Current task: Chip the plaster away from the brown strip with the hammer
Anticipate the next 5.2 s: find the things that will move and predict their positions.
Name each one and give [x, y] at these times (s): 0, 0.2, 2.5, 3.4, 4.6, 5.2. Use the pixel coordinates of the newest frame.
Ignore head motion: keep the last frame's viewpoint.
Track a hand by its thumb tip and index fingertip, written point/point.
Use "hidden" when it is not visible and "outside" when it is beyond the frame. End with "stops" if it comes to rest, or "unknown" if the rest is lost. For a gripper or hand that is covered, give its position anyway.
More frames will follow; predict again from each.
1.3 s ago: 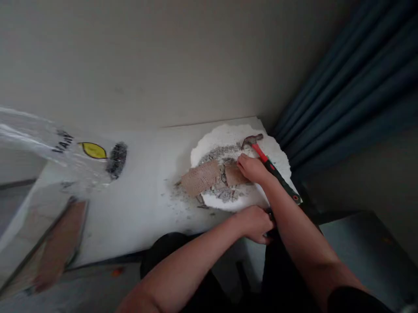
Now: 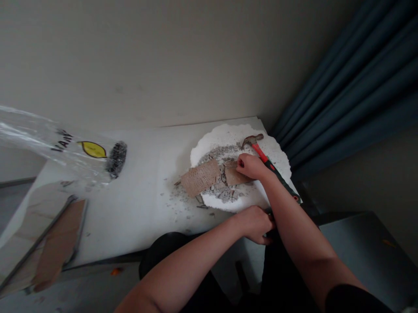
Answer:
left hand: [273, 242]/[269, 230] [272, 242]/[270, 230] [262, 259]/[257, 248] [255, 262]/[255, 248] [257, 258]/[256, 245] [256, 258]/[255, 247]
right hand: [240, 167]/[240, 167] [239, 166]/[240, 167] [216, 177]/[214, 173] [239, 167]/[238, 167] [239, 164]/[238, 166] [230, 168]/[231, 171]

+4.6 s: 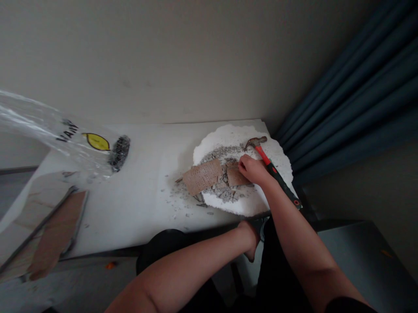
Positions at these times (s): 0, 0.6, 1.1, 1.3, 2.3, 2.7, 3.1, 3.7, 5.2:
right hand: [241, 165]/[240, 167] [233, 169]/[234, 171] [223, 171]/[223, 173] [241, 165]/[241, 166] [238, 167]/[239, 168] [239, 166]/[239, 168] [240, 166]/[239, 168] [242, 158]/[240, 160] [237, 167]/[238, 168]

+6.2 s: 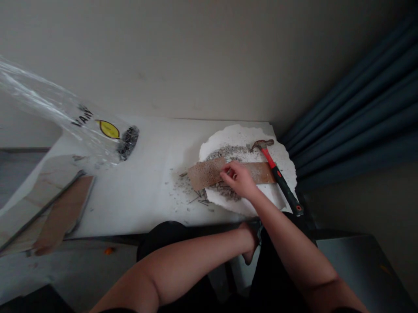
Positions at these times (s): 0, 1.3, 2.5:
left hand: [246, 263]/[246, 253] [249, 264]/[247, 256] [259, 259]/[252, 253]
right hand: [223, 175]/[223, 173] [240, 166]/[240, 167] [228, 172]/[228, 170]

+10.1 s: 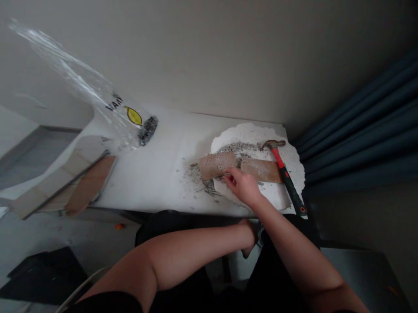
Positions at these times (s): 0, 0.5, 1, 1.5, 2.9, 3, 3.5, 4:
left hand: [244, 257]/[250, 255] [214, 217]/[209, 215] [202, 187]/[201, 185] [198, 188]/[197, 184] [246, 160]/[247, 159] [246, 160]/[246, 158] [243, 159]/[242, 160] [243, 159]/[241, 159]
right hand: [226, 178]/[225, 175] [290, 180]/[295, 171] [290, 186]/[297, 175] [289, 189]/[295, 176] [276, 178]/[279, 167] [274, 176]/[277, 165] [273, 175]/[274, 166] [273, 175]/[274, 166]

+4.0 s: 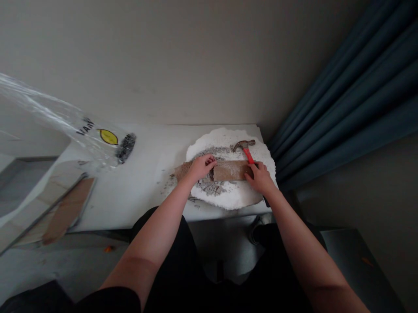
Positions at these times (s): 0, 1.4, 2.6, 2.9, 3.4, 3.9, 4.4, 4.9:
claw hammer with red and black handle: [253, 165] [253, 167] [243, 178] [239, 183] [234, 187] [240, 184] [238, 187] [237, 188]
left hand: [216, 163]/[215, 164] [216, 164]/[215, 167] [217, 165]/[215, 167] [216, 166]/[215, 168] [216, 167]/[215, 168] [217, 165]/[215, 167] [218, 167]/[215, 169] [205, 160]/[209, 162]

